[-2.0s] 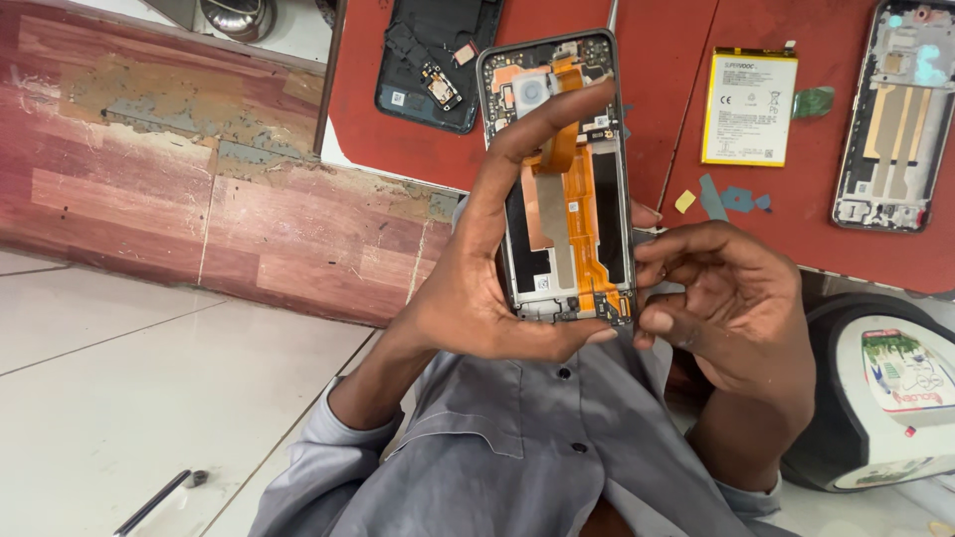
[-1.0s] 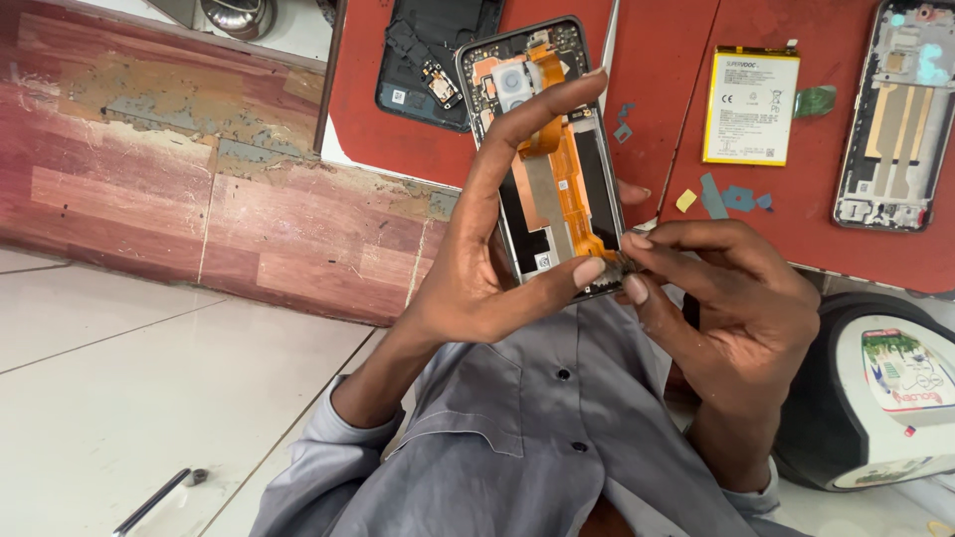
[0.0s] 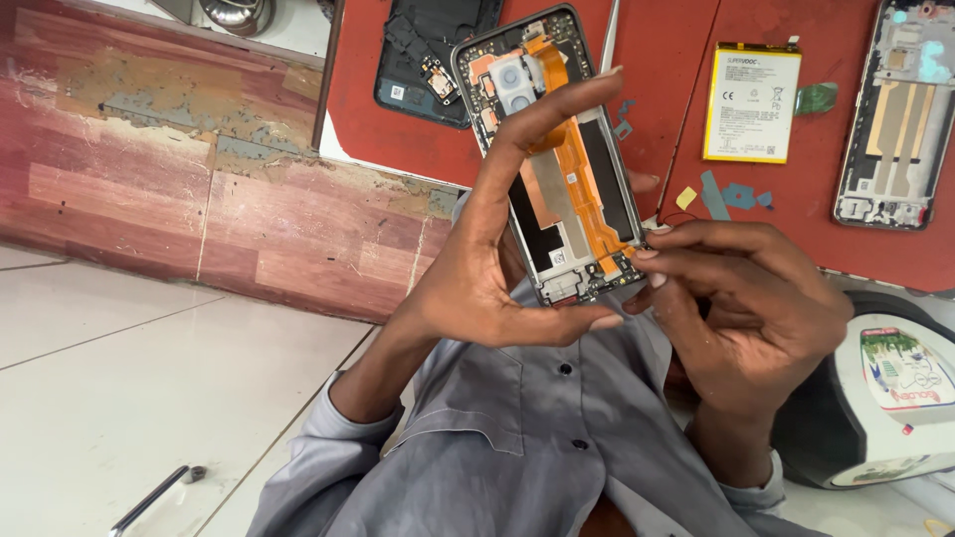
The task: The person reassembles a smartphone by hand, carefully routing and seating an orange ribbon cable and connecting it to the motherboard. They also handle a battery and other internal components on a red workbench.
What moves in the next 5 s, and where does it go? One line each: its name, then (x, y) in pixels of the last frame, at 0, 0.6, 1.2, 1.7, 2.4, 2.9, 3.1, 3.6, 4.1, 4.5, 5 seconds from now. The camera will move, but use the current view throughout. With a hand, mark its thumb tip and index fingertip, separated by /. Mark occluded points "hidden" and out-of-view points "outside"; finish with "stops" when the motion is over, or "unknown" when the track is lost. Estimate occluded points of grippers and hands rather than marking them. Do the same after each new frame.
opened smartphone with orange ribbon cables: (549, 161) (538, 157) (530, 158) (529, 154) (536, 157) (538, 161) (535, 162) (534, 165) (554, 167) stops
left hand: (604, 322)/(573, 105) (613, 284)/(573, 113) (596, 280)/(572, 122) (606, 275)/(562, 105) (561, 282)/(550, 122) (564, 288)/(565, 146) (565, 287)/(567, 150) (577, 287)/(571, 151) (563, 297)/(607, 210) (548, 292)/(613, 212) (548, 297)/(613, 203)
right hand: (657, 261)/(661, 244) (642, 258)/(646, 238) (636, 261)/(647, 241) (638, 249)/(648, 230) (652, 250)/(660, 237) (630, 277)/(649, 260) (628, 286)/(645, 261) (618, 287)/(638, 263) (633, 306)/(622, 269) (621, 323)/(608, 280) (607, 292)/(613, 264)

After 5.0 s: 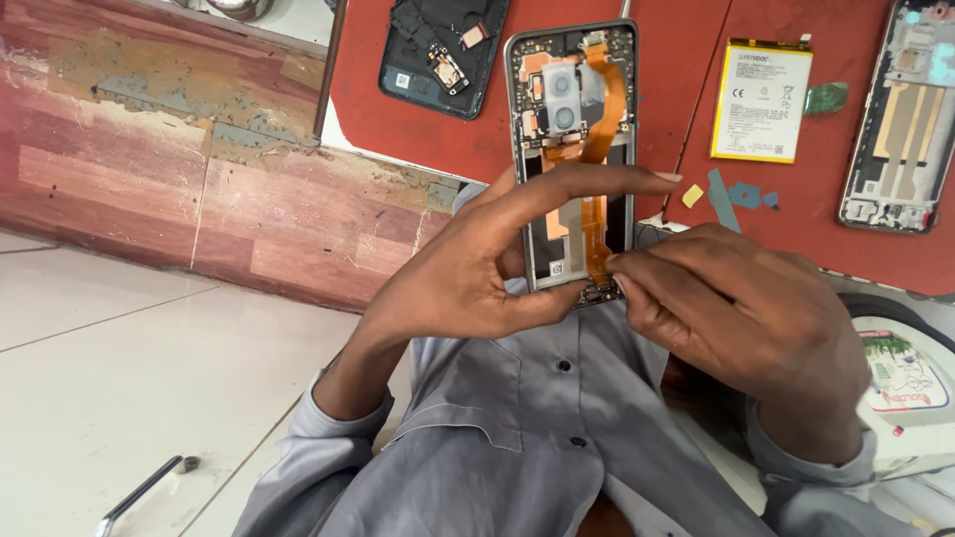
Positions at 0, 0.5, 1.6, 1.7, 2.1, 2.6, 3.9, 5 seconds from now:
opened smartphone with orange ribbon cables: (573, 158) (587, 169) (590, 175) (586, 172) (581, 166) (569, 171) (570, 163) (570, 160)
left hand: (561, 291)/(633, 196) (561, 296)/(633, 202) (569, 293)/(642, 190) (568, 288)/(639, 190) (574, 303)/(633, 191) (567, 302)/(623, 172) (580, 262)/(605, 121) (563, 264)/(632, 120)
right hand: (621, 288)/(628, 259) (612, 312)/(617, 274) (605, 313)/(609, 273) (607, 298)/(614, 268) (605, 267)/(621, 255) (641, 283)/(657, 245) (631, 277)/(635, 242) (626, 276)/(643, 253)

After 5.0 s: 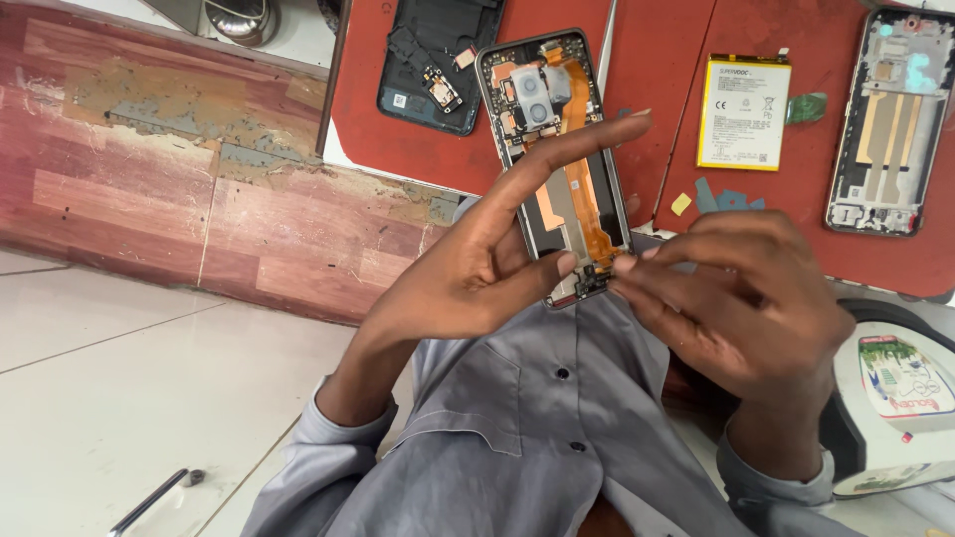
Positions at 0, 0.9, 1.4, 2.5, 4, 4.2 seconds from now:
opened smartphone with orange ribbon cables: (554, 173) (554, 166) (560, 121) (619, 284) (605, 278) (604, 278)
left hand: (550, 273)/(609, 134) (556, 264)/(616, 143) (615, 224)/(611, 132) (585, 198)/(668, 153) (621, 197)/(658, 176) (617, 201)/(653, 172)
right hand: (614, 283)/(628, 261) (589, 287)/(598, 255) (675, 265)/(701, 191) (689, 213)/(719, 188) (662, 215)/(686, 197) (666, 206)/(688, 198)

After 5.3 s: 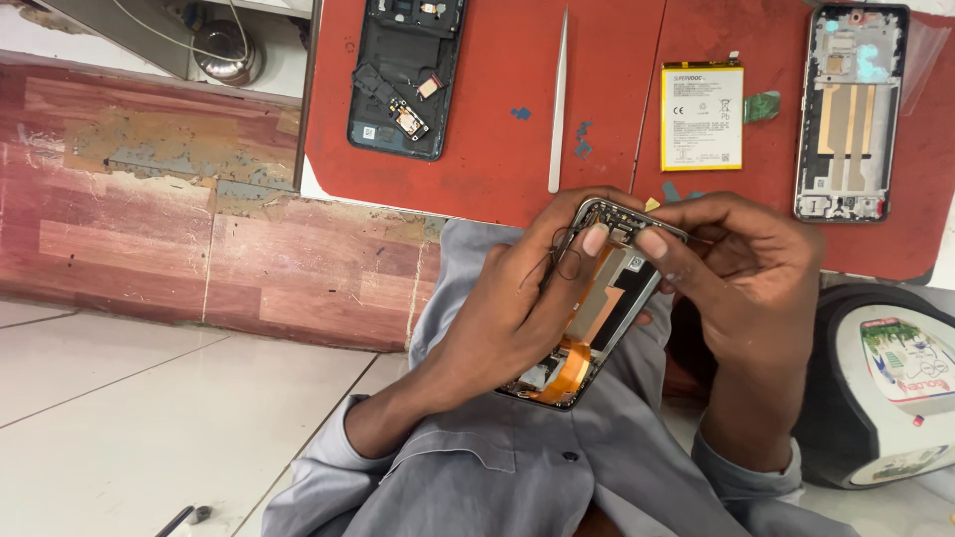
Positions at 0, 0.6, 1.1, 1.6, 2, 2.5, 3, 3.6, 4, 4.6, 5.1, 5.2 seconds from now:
opened smartphone with orange ribbon cables: (592, 304) (578, 304) (582, 303) (586, 303) (588, 307) (587, 304) (590, 304) (586, 296) (586, 299) (585, 305) (583, 323) (586, 323)
left hand: (597, 229)/(623, 206) (578, 231)/(573, 246) (576, 231)/(593, 228) (584, 234)/(586, 226) (585, 248)/(595, 226) (588, 248)/(594, 222) (594, 253)/(592, 220) (586, 258)/(588, 225) (575, 236)/(582, 215) (578, 245)/(548, 156) (582, 271)/(541, 160) (576, 279)/(544, 172)
right hand: (652, 240)/(656, 220) (631, 240)/(643, 223) (641, 241)/(644, 217) (642, 242)/(648, 203) (625, 242)/(640, 208) (619, 241)/(639, 211) (613, 248)/(630, 215) (608, 248)/(624, 220) (614, 256)/(621, 208) (614, 237)/(617, 198) (611, 249)/(602, 219) (612, 251)/(603, 220)

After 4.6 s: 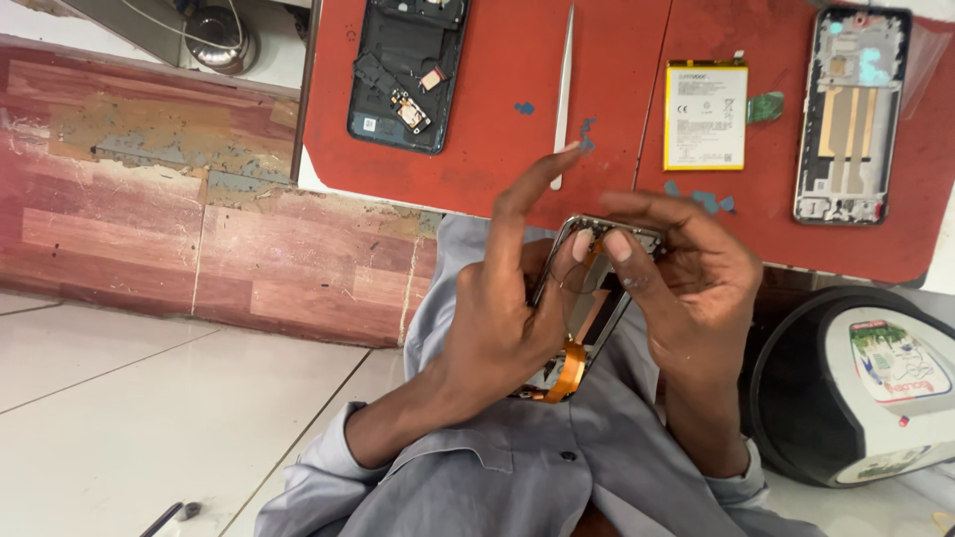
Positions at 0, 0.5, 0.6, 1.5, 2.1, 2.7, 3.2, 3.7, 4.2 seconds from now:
opened smartphone with orange ribbon cables: (586, 307) (585, 326) (588, 326) (597, 330) (596, 330) (587, 316) (577, 311) (590, 306) (588, 261)
left hand: (582, 248)/(552, 157) (586, 274)/(546, 162) (579, 282)/(548, 173) (582, 308)/(599, 178) (565, 307)/(599, 176) (564, 279)/(588, 160) (583, 248)/(593, 148) (599, 288)/(597, 157) (581, 230)/(543, 107)
right hand: (616, 239)/(620, 200) (614, 252)/(604, 221) (615, 254)/(605, 222) (625, 269)/(616, 232) (629, 269)/(620, 232) (636, 254)/(615, 217) (634, 238)/(620, 212) (639, 222)/(627, 193) (598, 335)/(610, 286)

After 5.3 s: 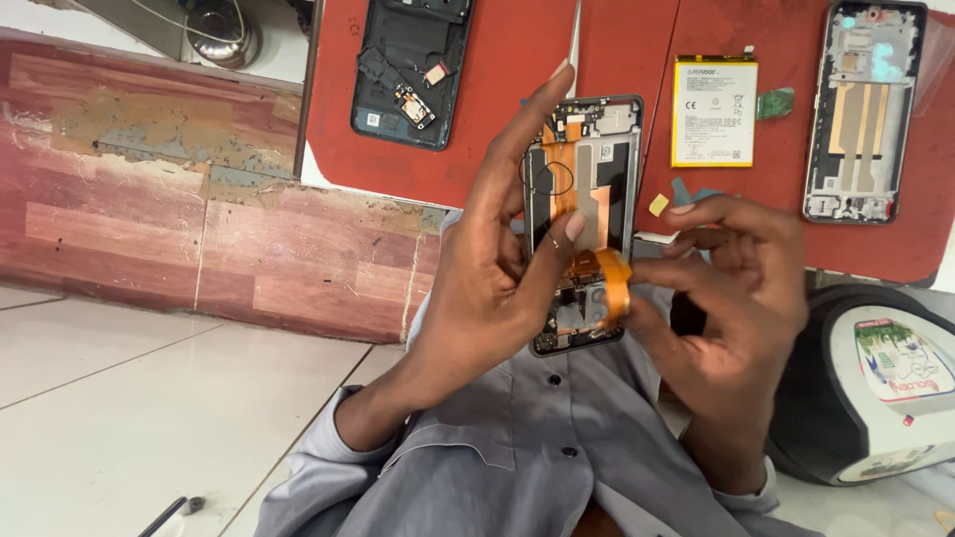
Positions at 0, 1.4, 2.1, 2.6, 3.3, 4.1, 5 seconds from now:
opened smartphone with orange ribbon cables: (583, 225) (611, 262) (611, 259) (608, 257) (602, 261) stops
left hand: (568, 227)/(540, 86) (598, 263)/(596, 131) (609, 267)/(596, 127) (614, 266)/(602, 142) (612, 246)/(604, 162) (615, 251)/(602, 168) (610, 246)/(606, 174)
right hand: (611, 290)/(632, 268) (628, 229)/(657, 192) (632, 224)/(653, 194) (631, 212)/(653, 194) (620, 209)/(667, 169) (625, 210)/(651, 203) (614, 214)/(657, 183)

